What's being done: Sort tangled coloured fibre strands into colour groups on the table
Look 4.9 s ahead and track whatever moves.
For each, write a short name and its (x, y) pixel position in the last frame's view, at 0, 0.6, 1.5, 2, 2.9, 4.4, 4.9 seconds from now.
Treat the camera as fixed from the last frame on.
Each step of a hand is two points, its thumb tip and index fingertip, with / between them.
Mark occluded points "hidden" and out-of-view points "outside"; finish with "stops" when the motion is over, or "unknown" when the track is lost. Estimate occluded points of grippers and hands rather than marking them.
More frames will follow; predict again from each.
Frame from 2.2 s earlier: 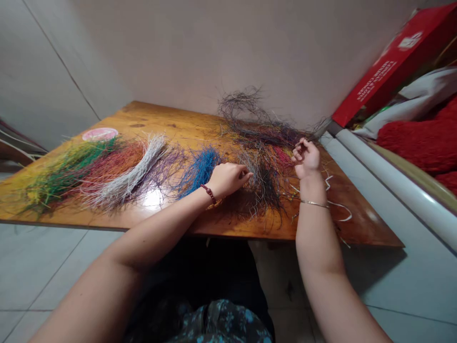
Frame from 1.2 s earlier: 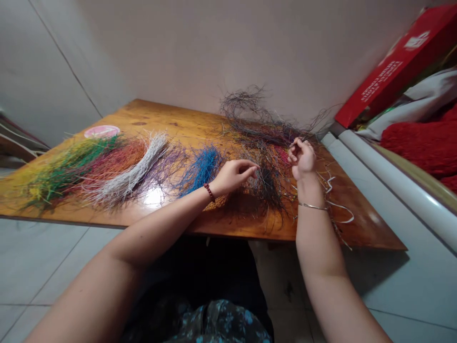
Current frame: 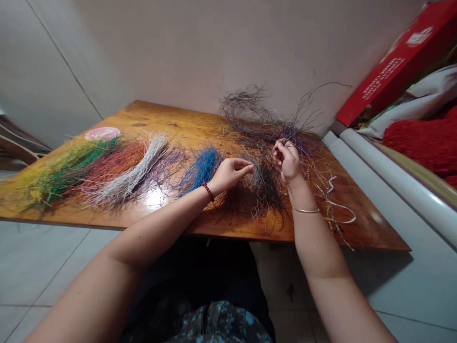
bunch of dark mixed fibre strands: (290, 134) (291, 135) (299, 133) (293, 134) (285, 135) (283, 136) (280, 137)
left hand: (256, 168)/(254, 170) (254, 165)/(252, 169) (251, 164)/(251, 165) (252, 168)/(252, 170) (257, 172)/(254, 174) (248, 153)/(255, 166) (254, 162)/(259, 169)
right hand: (276, 141)/(278, 147) (277, 141)/(279, 147) (288, 140)/(288, 146) (281, 141)/(281, 147) (272, 145)/(272, 149) (269, 143)/(270, 150) (268, 145)/(268, 151)

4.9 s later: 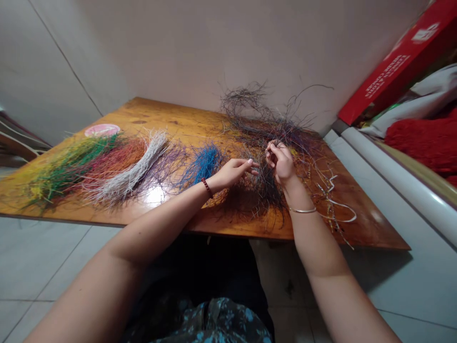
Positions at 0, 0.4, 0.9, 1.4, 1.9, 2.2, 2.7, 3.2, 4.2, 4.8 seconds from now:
bunch of dark mixed fibre strands: (282, 134) (282, 134) (285, 134) (292, 131) (305, 130) stops
thin grey fibre strand: hidden hidden hidden (264, 162) (272, 167) (272, 178) (270, 203) (260, 176) (244, 160) (253, 177)
left hand: (256, 160)/(260, 167) (258, 162)/(263, 172) (257, 161)/(250, 174) (257, 165)/(247, 176) (260, 174)/(249, 183) (262, 188)/(248, 196) (257, 215)/(240, 214) (247, 186)/(231, 195) (234, 147)/(232, 159) (252, 165)/(243, 178)
right hand: (269, 143)/(270, 149) (269, 142)/(270, 149) (271, 142)/(271, 148) (279, 140)/(278, 146) (295, 138)/(294, 143) stops

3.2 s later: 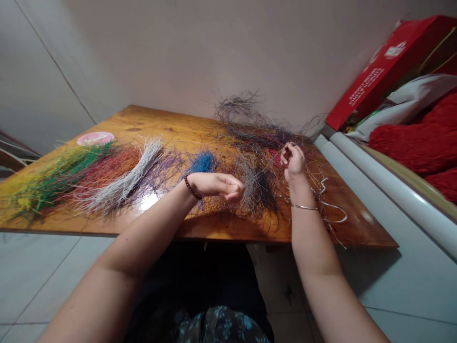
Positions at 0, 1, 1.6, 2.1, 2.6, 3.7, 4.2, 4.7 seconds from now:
bunch of dark mixed fibre strands: (297, 138) (297, 138) (297, 138) (296, 138) (283, 137) (258, 137) (267, 137) (278, 137)
thin grey fibre strand: (253, 181) (238, 166) (247, 182) (252, 186) hidden hidden hidden hidden
left hand: (241, 191)/(226, 200) (228, 154)/(227, 165) (246, 170)/(238, 183) (251, 173)/(250, 187) (234, 154)/(234, 152) (231, 162)/(246, 149) (234, 158)/(238, 141) (229, 156)/(231, 138)
right hand: (288, 143)/(287, 148) (288, 142)/(288, 149) (287, 144)/(287, 149) (286, 143)/(286, 149) (269, 145)/(270, 152) (248, 158)/(250, 164) (257, 153)/(259, 158) (267, 149)/(268, 153)

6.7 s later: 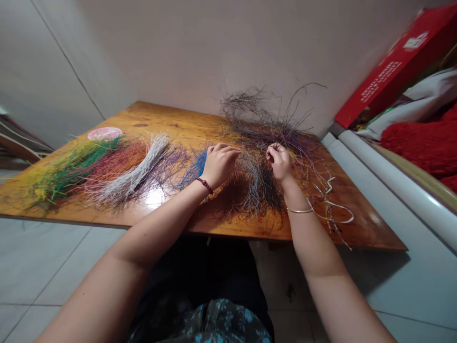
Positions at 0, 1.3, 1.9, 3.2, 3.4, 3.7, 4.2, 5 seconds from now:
bunch of dark mixed fibre strands: (281, 134) (301, 135) (299, 134) (261, 136) (260, 136) (259, 137) (260, 136) (284, 134)
thin grey fibre strand: (250, 156) (249, 169) (257, 189) hidden hidden hidden hidden hidden
thin grey fibre strand: hidden hidden hidden hidden hidden hidden (255, 148) (239, 127)
left hand: (238, 156)/(242, 155) (240, 163)/(238, 167) (255, 180)/(254, 180) (246, 159)/(254, 150) (247, 159)/(256, 151) (248, 157)/(254, 150) (248, 159)/(254, 154) (226, 136)/(226, 132)
right hand: (268, 148)/(270, 153) (290, 139)/(290, 147) (288, 140)/(288, 147) (259, 160)/(260, 165) (259, 162)/(260, 166) (258, 161)/(260, 166) (258, 161)/(259, 166) (276, 153)/(276, 157)

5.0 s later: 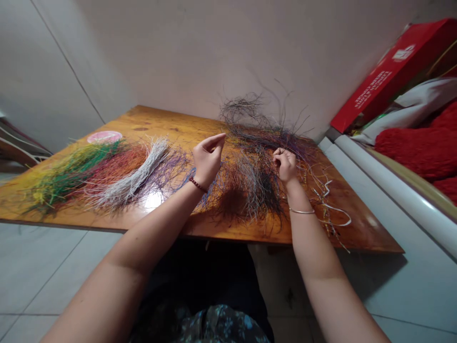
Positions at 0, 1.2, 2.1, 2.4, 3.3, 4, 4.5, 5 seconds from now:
bunch of dark mixed fibre strands: (282, 138) (307, 140) (314, 141) stops
thin grey fibre strand: (239, 131) (235, 139) (257, 203) (250, 223) (239, 209) (243, 213) (254, 195) (254, 194)
left hand: (227, 140)/(226, 136) (225, 141)/(224, 136) (257, 187)/(249, 196) (254, 211)/(242, 216) (243, 204)/(242, 200) (247, 207)/(245, 203) (255, 182)/(251, 182) (254, 185)/(254, 177)
right hand: (275, 157)/(275, 161) (302, 147)/(299, 154) (307, 148)/(305, 154) stops

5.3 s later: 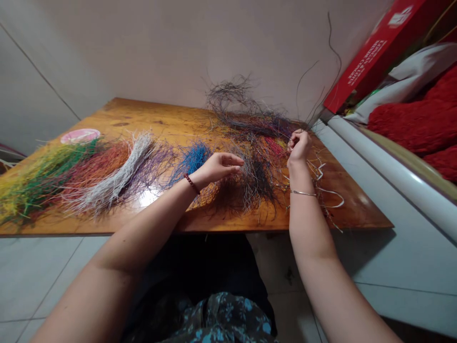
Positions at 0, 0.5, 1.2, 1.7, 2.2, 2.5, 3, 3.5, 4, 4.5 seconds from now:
left hand: (245, 172)/(243, 166) (237, 169)/(240, 162) (235, 158)/(234, 159) (235, 158)/(232, 159) (235, 162)/(233, 166) (236, 163)/(244, 156) (237, 166)/(240, 166) (240, 165)/(243, 164) (234, 159)/(237, 154) (231, 164)/(242, 156)

